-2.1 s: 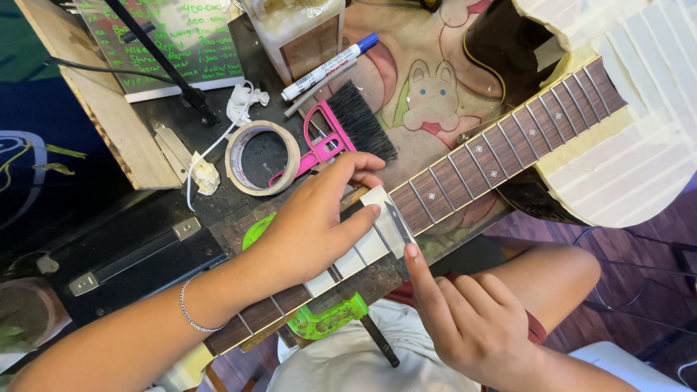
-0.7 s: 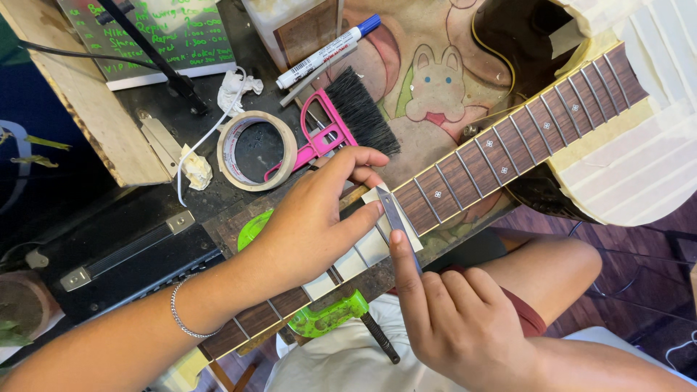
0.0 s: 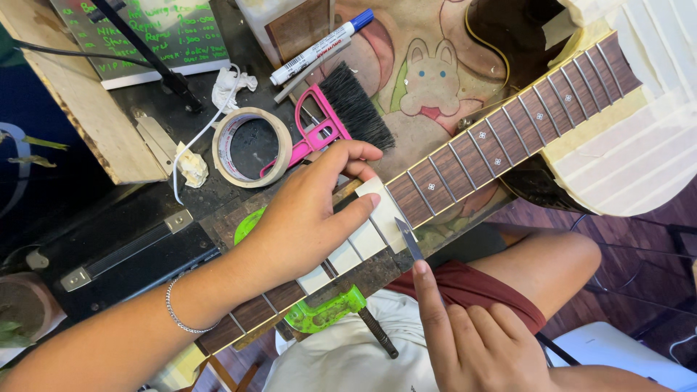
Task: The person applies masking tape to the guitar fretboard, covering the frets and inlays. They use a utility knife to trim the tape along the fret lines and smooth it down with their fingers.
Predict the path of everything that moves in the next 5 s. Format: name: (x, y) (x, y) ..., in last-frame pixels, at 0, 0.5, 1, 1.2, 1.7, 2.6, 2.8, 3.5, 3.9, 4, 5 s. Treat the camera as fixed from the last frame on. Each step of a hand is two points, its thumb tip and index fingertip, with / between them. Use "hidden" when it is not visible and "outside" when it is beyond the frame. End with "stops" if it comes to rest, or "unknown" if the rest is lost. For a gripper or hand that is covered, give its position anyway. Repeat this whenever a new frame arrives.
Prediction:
utility knife blade: (409, 241) (417, 276) (461, 236) (442, 231) (469, 251) (419, 245) (420, 246) (426, 250) (419, 250) (420, 251) (437, 242)
left hand: (374, 201)/(377, 158) (391, 224)/(394, 169) (405, 238)/(408, 160) (408, 237)/(416, 160) (413, 244)/(423, 155) (407, 234)/(408, 231) (407, 235)/(406, 233) (407, 223)/(404, 228) (399, 224)/(400, 229) (399, 224)/(402, 228) (420, 236)/(427, 216)
right hand: (441, 299)/(423, 260) (447, 323)/(439, 297) (480, 276)/(482, 247) (447, 251)/(450, 222) (479, 272)/(480, 266) (439, 265)/(439, 269) (439, 267)/(440, 270) (443, 271)/(445, 276) (439, 270)/(437, 274) (440, 269)/(438, 274) (454, 269)/(462, 273)

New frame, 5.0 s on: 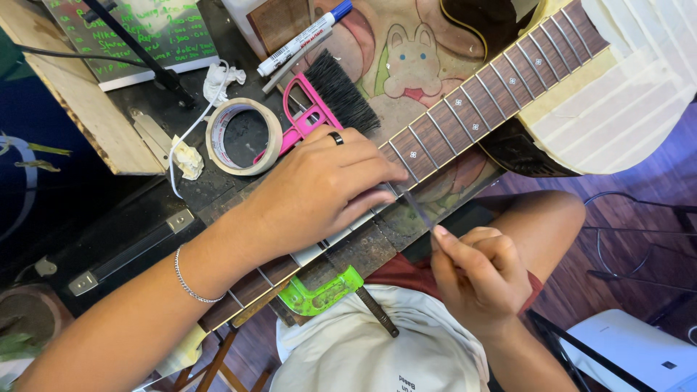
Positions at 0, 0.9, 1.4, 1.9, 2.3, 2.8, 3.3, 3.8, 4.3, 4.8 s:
utility knife blade: (418, 210) (469, 207) (445, 214) (442, 216) (444, 219) (371, 189) (360, 178) (365, 184) (383, 203) (406, 189)
left hand: (396, 198)/(402, 179) (390, 169)/(380, 170) (397, 181)/(385, 180) (391, 180)/(377, 179) (355, 128)/(340, 131) (334, 132)/(350, 128) (345, 149)/(352, 148) (345, 149)/(351, 152) (355, 175)/(363, 162) (382, 161)/(380, 159)
right hand: (437, 235)/(443, 236) (474, 231)/(483, 226) (452, 236)/(461, 230) (450, 239)/(458, 233) (453, 242)/(462, 237) (391, 234)/(385, 214) (381, 227)/(369, 199) (387, 238)/(376, 204) (403, 250)/(396, 226) (427, 227)/(423, 212)

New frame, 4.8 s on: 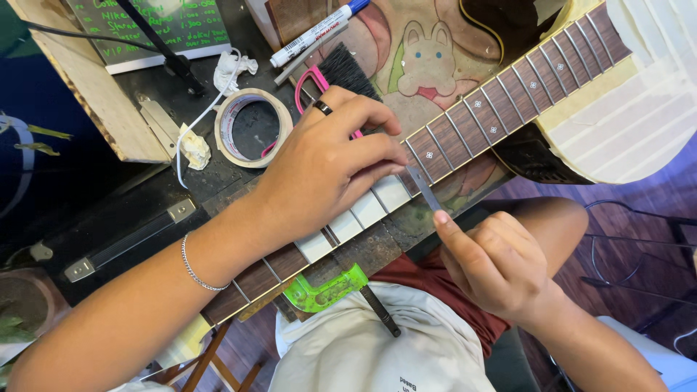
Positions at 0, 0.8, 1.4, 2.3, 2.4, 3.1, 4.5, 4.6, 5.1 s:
utility knife blade: (425, 191) (419, 196) (413, 206) (463, 189) (475, 189) (490, 217) (442, 198) stops
left hand: (405, 162)/(402, 160) (405, 172)/(397, 170) (395, 179)/(396, 182) (406, 176)/(415, 154) (406, 183)/(411, 170) (390, 144)/(380, 142) (376, 145)/(375, 117) (372, 145)/(374, 123) (373, 144)/(376, 128)
right hand: (444, 230)/(442, 215) (439, 230)/(436, 216) (431, 237)/(429, 224) (475, 220)/(478, 216) (487, 221)/(488, 217) (497, 247)/(507, 240) (442, 205)/(451, 188) stops

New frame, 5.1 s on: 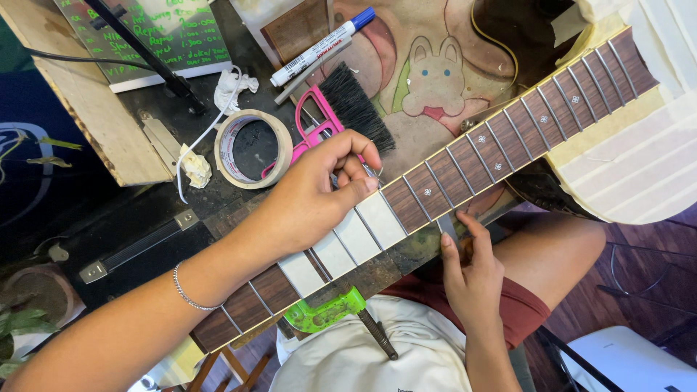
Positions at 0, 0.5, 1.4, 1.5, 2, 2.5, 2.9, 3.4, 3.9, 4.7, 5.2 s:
left hand: (375, 184)/(378, 168) (373, 187)/(378, 163) (397, 236)/(390, 154) (397, 240)/(388, 158) (398, 243)/(401, 164) (399, 249)/(405, 167) (359, 181)/(363, 142) (380, 221)/(377, 164) (406, 263)/(379, 170) (205, 136)/(201, 139) (194, 122)/(170, 111)
right hand: (447, 240)/(460, 217) (479, 242)/(511, 213) (455, 256)/(452, 243) (456, 257)/(453, 241) (471, 261)/(468, 248) (479, 275)/(475, 261) (491, 288)/(486, 273) (510, 290)/(503, 276) (512, 286)/(506, 274) (511, 290)/(505, 278) (504, 290)/(498, 278)

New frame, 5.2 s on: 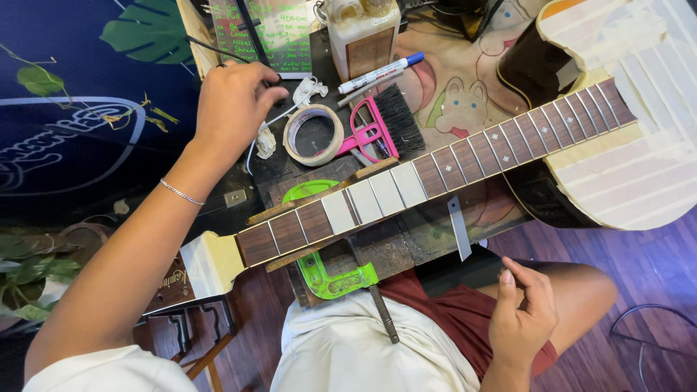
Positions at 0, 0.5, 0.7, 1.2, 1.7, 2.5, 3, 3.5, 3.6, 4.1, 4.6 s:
roll of masking tape: (313, 135) (312, 127) (328, 109) (462, 245) (465, 256) (449, 266) (459, 270) (465, 255) (466, 255) (472, 256) (470, 259)
left hand: (287, 93)/(275, 81) (312, 150)/(291, 152) (315, 149)/(308, 146) (408, 241)/(422, 237) (435, 247)/(450, 225) (435, 237)/(419, 240) (426, 165)/(411, 170) (425, 140)/(408, 147) (424, 140)/(409, 146) (427, 142)/(414, 148) (431, 144)/(415, 149)
right hand: (509, 272)/(505, 263) (511, 276)/(506, 265) (514, 278)/(507, 267) (481, 283)/(481, 260) (473, 291)/(472, 283) (450, 302)/(450, 290) (444, 298)/(474, 306) (452, 270)/(465, 274) (452, 269)/(468, 273) (458, 266)/(469, 274) (457, 271)/(469, 276)

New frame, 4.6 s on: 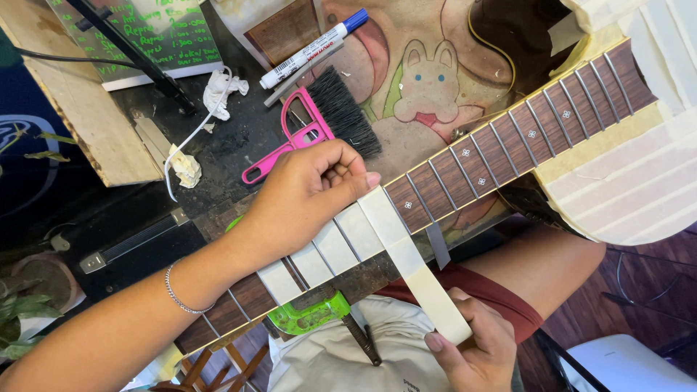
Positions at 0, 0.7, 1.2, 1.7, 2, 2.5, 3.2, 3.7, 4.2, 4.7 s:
left hand: (379, 180)/(360, 188) (376, 183)/(360, 189) (376, 183)/(360, 189) (376, 183)/(360, 189) (377, 182)/(361, 189) (375, 185)/(369, 194) (373, 183)/(371, 156) (381, 206)/(373, 204) (384, 228)/(390, 218) (391, 252)/(407, 251)
right hand: (427, 337)/(443, 325) (430, 331)/(439, 320) (432, 331)/(441, 322) (429, 324)/(440, 321) (429, 322)/(438, 319) (427, 322)/(436, 316) (425, 320)/(438, 318) (431, 327)/(442, 326) stops

